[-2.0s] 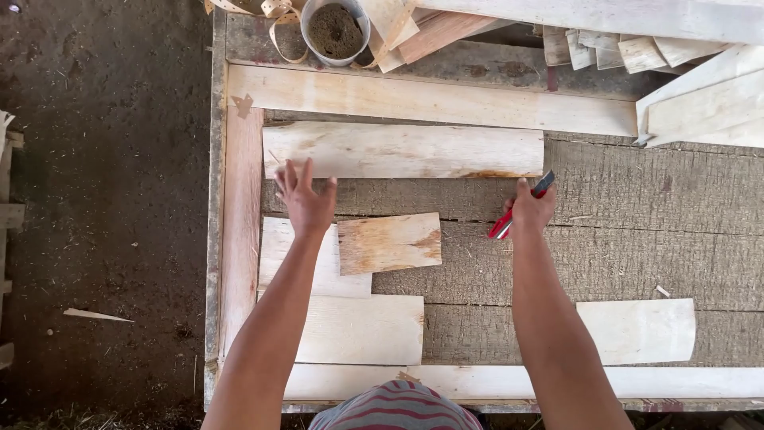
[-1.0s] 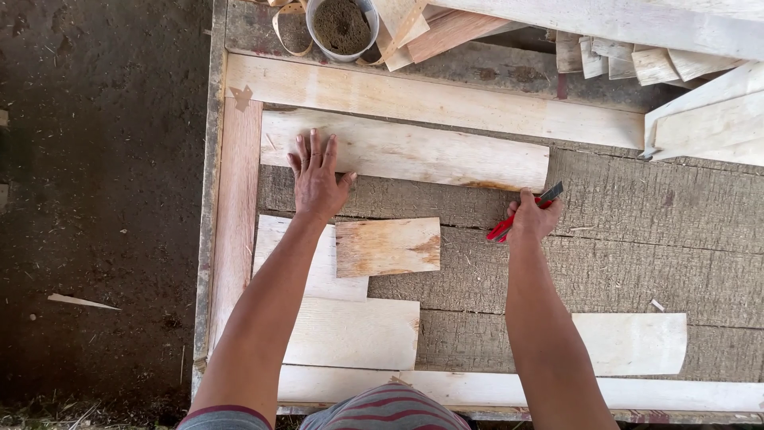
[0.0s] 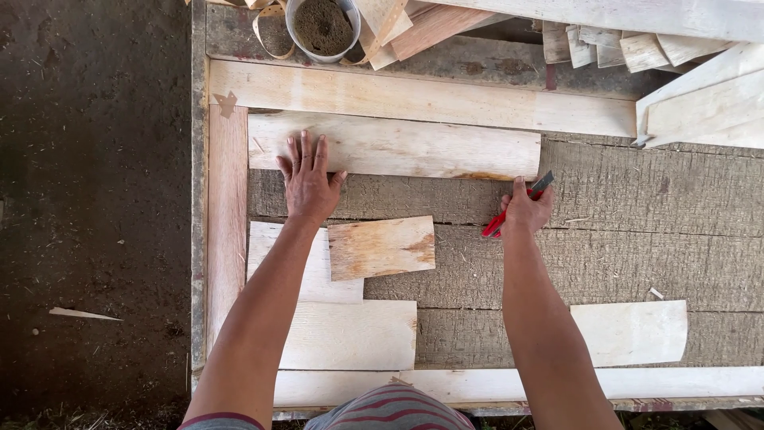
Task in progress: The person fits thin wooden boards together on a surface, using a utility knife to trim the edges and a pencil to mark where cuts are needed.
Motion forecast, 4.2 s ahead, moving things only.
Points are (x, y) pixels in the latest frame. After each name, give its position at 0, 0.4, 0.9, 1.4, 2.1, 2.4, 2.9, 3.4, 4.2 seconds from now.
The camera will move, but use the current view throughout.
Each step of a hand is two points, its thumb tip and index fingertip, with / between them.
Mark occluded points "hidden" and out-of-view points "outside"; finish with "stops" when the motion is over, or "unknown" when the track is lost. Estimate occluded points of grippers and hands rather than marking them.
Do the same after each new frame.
red utility knife: (518, 205) (518, 204) (519, 204) (518, 204) (517, 204) (509, 231) (441, 289) (480, 295) (379, 293)
small orange-stained board: (382, 247) (382, 247) (382, 247) (382, 247) (382, 247) (382, 247) (384, 247) (450, 244) (450, 242)
left hand: (345, 172)/(323, 136) (345, 171)/(323, 135) (346, 171)/(323, 135) (347, 170)/(323, 136) (346, 169)/(323, 135) (314, 179)/(305, 159) (340, 258)/(332, 239) (373, 261)/(376, 236) (239, 278)/(238, 261)
right hand: (520, 179)/(535, 179) (514, 173)/(526, 183) (511, 173)/(525, 186) (510, 175)/(525, 186) (512, 177)/(537, 180) (509, 206)/(521, 207) (427, 272)/(437, 269) (475, 275)/(488, 271) (361, 281)/(370, 269)

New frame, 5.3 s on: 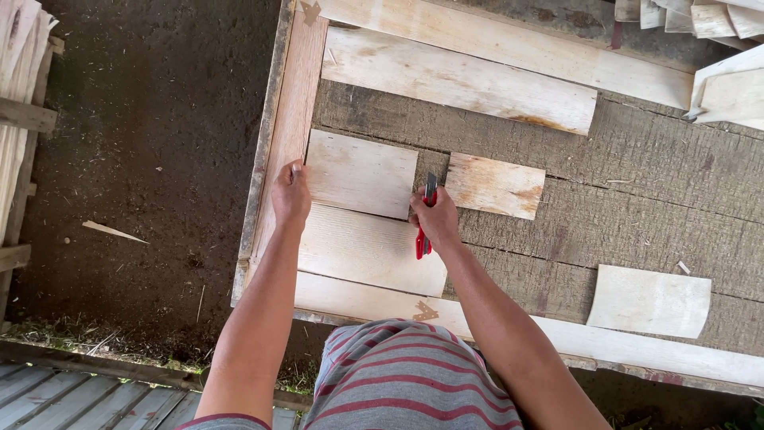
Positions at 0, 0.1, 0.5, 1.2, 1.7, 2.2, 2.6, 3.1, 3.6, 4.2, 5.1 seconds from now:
red utility knife: (426, 216) (425, 216) (427, 218) (424, 234) (489, 276) (594, 291) (699, 239) (753, 142) (756, 150) (670, 249) (589, 292)
long tapered cream veneer strip: (735, 97) (735, 97) (735, 97) (735, 97) (735, 97) (735, 97) (735, 97) outside outside (592, 197) (472, 230)
left hand: (299, 166)/(303, 162) (298, 166)/(302, 162) (306, 170)/(308, 166) (375, 221)/(369, 190) (417, 232)/(412, 201) (532, 253)/(529, 226) (650, 221)/(648, 193) (750, 157)/(742, 128) (738, 162)/(721, 140) (619, 242)/(597, 226) (554, 271)/(548, 269)
right hand: (412, 200)/(420, 194) (412, 200)/(420, 194) (413, 203)/(420, 197) (405, 220)/(412, 210) (478, 252)/(487, 247) (593, 269)/(596, 267) (713, 210)/(705, 211) outside outside (657, 224)/(651, 213) (584, 279)/(589, 270)

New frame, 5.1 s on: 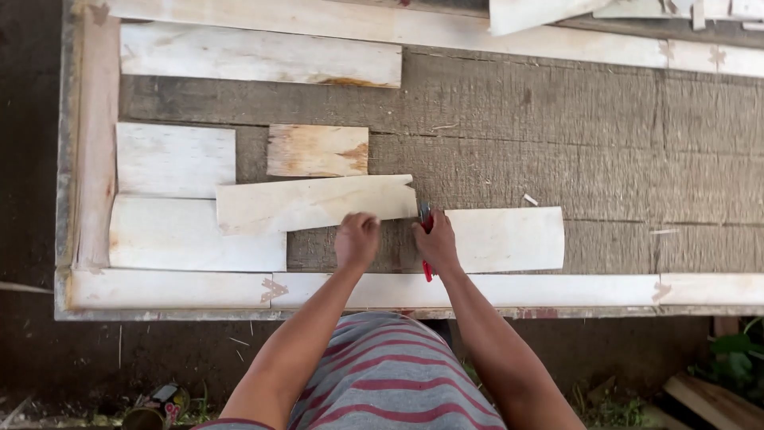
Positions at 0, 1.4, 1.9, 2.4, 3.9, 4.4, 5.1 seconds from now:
red utility knife: (426, 239) (425, 237) (427, 240) (424, 241) (400, 239) (399, 248) (410, 283)
long tapered cream veneer strip: (318, 203) (311, 225) (314, 251) stops
left hand: (378, 222)/(376, 222) (394, 211)/(389, 196) (398, 210)/(401, 210) (389, 212)/(390, 214) (382, 255)/(390, 212) (387, 256)/(389, 211) (390, 256)/(390, 212)
right hand: (414, 226)/(427, 219) (417, 221)/(430, 215) (415, 223)/(425, 221) (414, 227)/(424, 222) (397, 228)/(399, 229) (395, 251)/(402, 248) (407, 280)/(412, 281)

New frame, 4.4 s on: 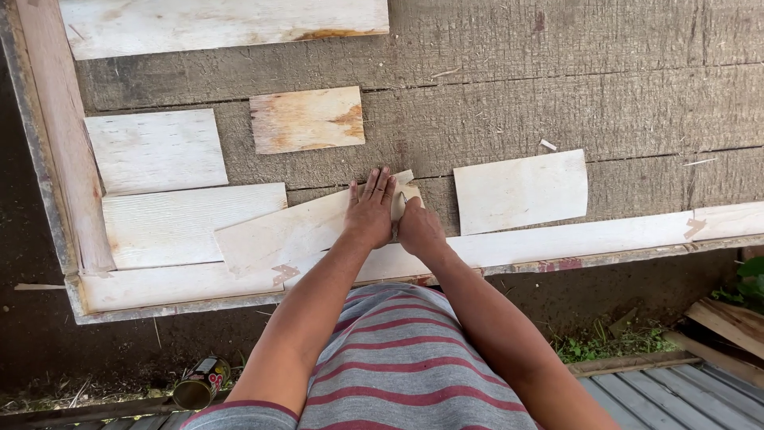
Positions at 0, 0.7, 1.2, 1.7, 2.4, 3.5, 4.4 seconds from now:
red utility knife: (407, 217) (422, 251) (405, 198) (402, 198) (405, 208) (430, 250) (403, 203)
right hand: (403, 221)/(411, 217) (419, 249)/(424, 249) (393, 188)/(400, 190) (390, 187)/(397, 187) (390, 192)/(399, 191) (410, 235)/(417, 237) (383, 189)/(394, 187)

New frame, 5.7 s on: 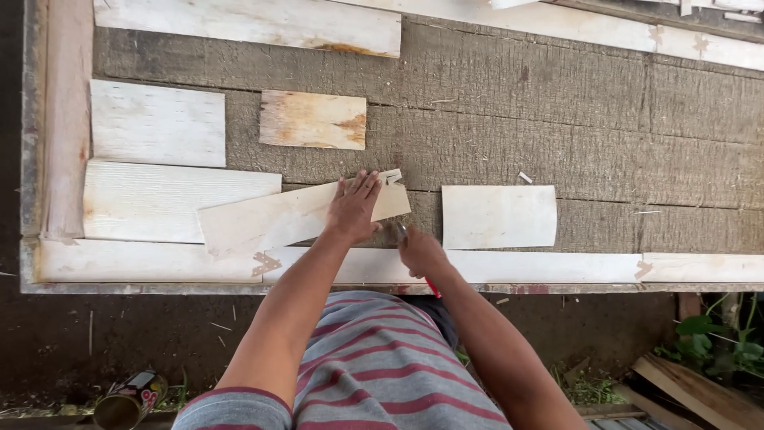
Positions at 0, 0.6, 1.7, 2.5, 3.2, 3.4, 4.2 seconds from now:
red utility knife: (418, 257) (424, 220) (403, 224) (395, 206) (396, 206) (397, 215) (405, 239)
left hand: (380, 228)/(379, 184) (380, 211)/(384, 200) (374, 226)/(375, 177) (376, 210)/(377, 169) (371, 216)/(378, 169) stops
right hand: (402, 241)/(403, 243) (409, 208)/(413, 197) (391, 207)/(396, 213) (386, 188)/(393, 195) (384, 187)/(389, 196) (387, 199)/(392, 204) (396, 214)/(397, 224)

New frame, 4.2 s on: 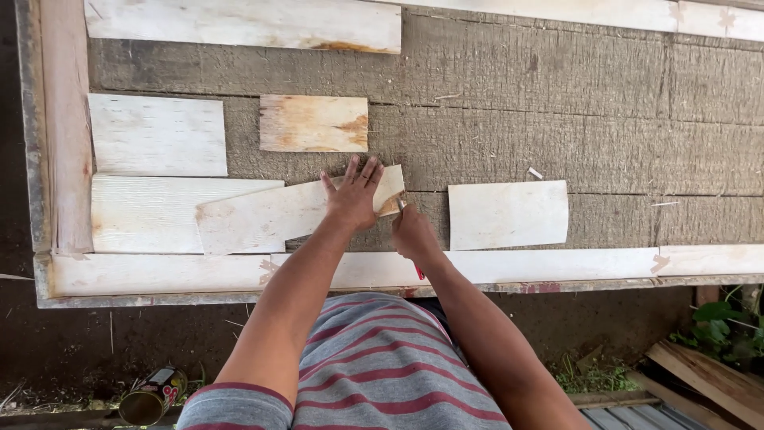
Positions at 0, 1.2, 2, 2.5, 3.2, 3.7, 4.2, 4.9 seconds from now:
red utility knife: (411, 239) (397, 207) (403, 225) (407, 243) (415, 245) (398, 206) (399, 207) (407, 242)
right hand: (401, 213)/(402, 223) (383, 185)/(388, 195) (387, 207)/(395, 212) (394, 221)/(398, 230) (403, 222)/(405, 234) (389, 186)/(394, 194) (389, 188)/(395, 195) (394, 221)/(397, 230)

